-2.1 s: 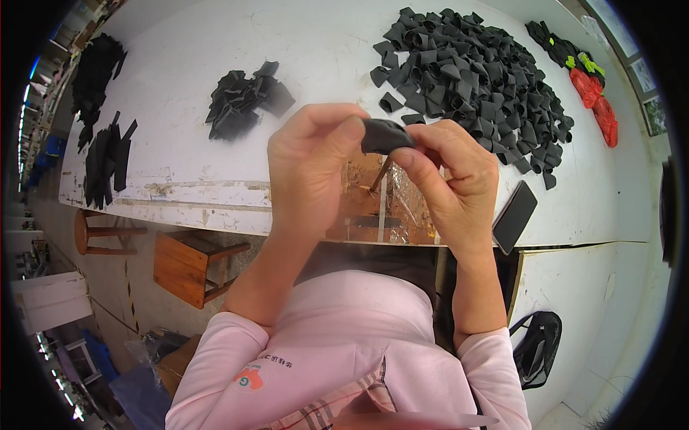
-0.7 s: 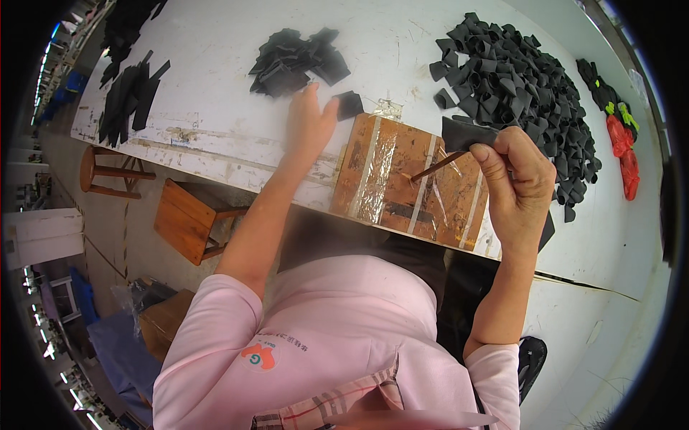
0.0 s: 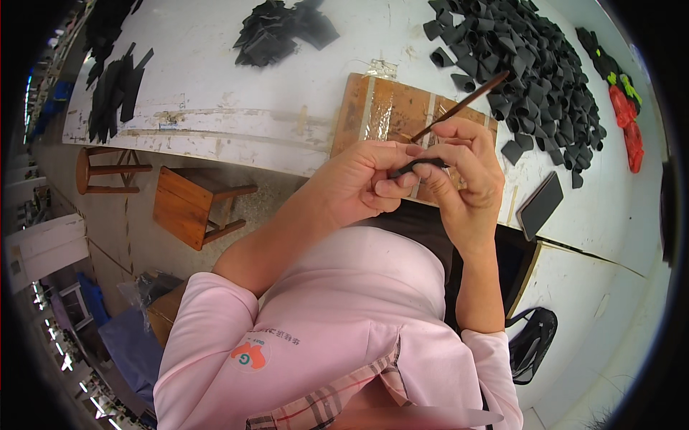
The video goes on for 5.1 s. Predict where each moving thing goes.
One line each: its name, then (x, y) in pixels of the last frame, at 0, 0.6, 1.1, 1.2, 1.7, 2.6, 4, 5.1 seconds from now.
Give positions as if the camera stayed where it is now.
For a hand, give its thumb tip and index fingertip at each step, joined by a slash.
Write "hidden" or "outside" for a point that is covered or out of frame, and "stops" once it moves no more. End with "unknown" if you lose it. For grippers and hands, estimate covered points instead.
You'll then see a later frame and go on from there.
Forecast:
dark gray fabric sleeve: (420, 166) (449, 175) (432, 140) (433, 135) (461, 123) (476, 100) (481, 94) hidden
small stack of dark fabric pieces: (318, 30) (318, 30) (318, 30) (318, 30) (318, 30) (318, 30) (318, 30) (361, 73)
left hand: (408, 147)/(415, 154) (437, 165)/(438, 162) (425, 147)/(427, 144) (422, 140)/(424, 129) (432, 101)/(444, 93) (475, 89)/(477, 56) (466, 92)/(473, 71) (370, 98)/(363, 90)
right hand: (425, 163)/(434, 136) (460, 156)/(450, 158) (435, 158)/(443, 148) (441, 150)/(445, 141) (485, 112)/(474, 136) (486, 106)/(496, 91) (483, 109)/(497, 117) (451, 126)/(454, 124)

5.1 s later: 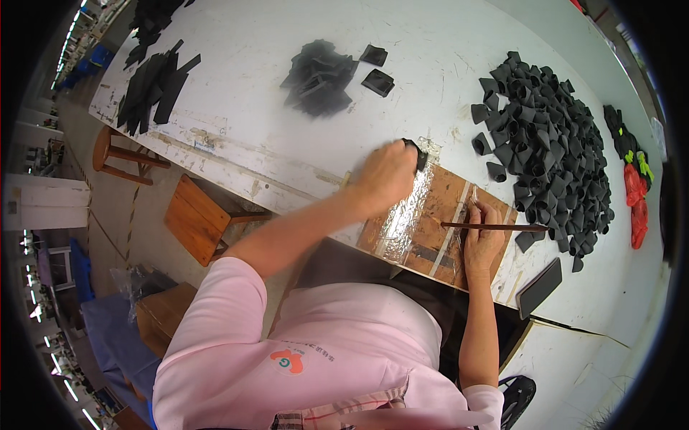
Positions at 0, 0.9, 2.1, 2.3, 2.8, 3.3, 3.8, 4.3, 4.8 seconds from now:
dark gray fabric sleeve: hidden hidden (481, 254) (482, 256) (474, 246) (465, 245) (510, 258) (513, 237) (510, 208)
small stack of dark fabric pieces: (415, 155) (449, 206) stops
flat dark fabric piece: (374, 55) (426, 126) (408, 152) stops
flat dark fabric piece: (378, 83) (404, 167) (389, 161) stops
left hand: (412, 171)/(406, 161) (413, 128)/(412, 123) (462, 255)/(464, 239) (467, 264)/(469, 248) (459, 250)/(460, 248) (458, 237)/(461, 223) (476, 198)/(482, 187) (492, 217)/(502, 215) (493, 186)/(501, 179)
right hand: (478, 210)/(481, 207) (476, 212)/(477, 211) (477, 258)/(470, 250) (487, 252)/(477, 249) (476, 246)/(471, 241) (471, 244)/(479, 240) (536, 247)/(517, 250) (542, 232)/(524, 242) (539, 206)/(511, 210)

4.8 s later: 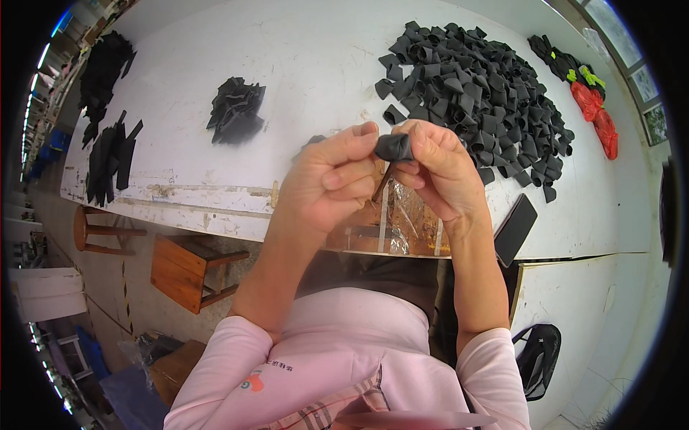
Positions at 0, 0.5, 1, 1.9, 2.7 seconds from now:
dark gray fabric sleeve: (394, 147) (394, 153) (399, 161) (383, 148) (394, 148)
left hand: (366, 135)/(371, 126) (369, 149)/(374, 138) (387, 145)/(392, 112) (355, 135)/(362, 127) (394, 142)/(397, 140)
right hand: (420, 130)/(400, 150) (417, 140)/(404, 154) (407, 152)/(417, 137) (402, 156)/(405, 155) (408, 159)/(412, 155)

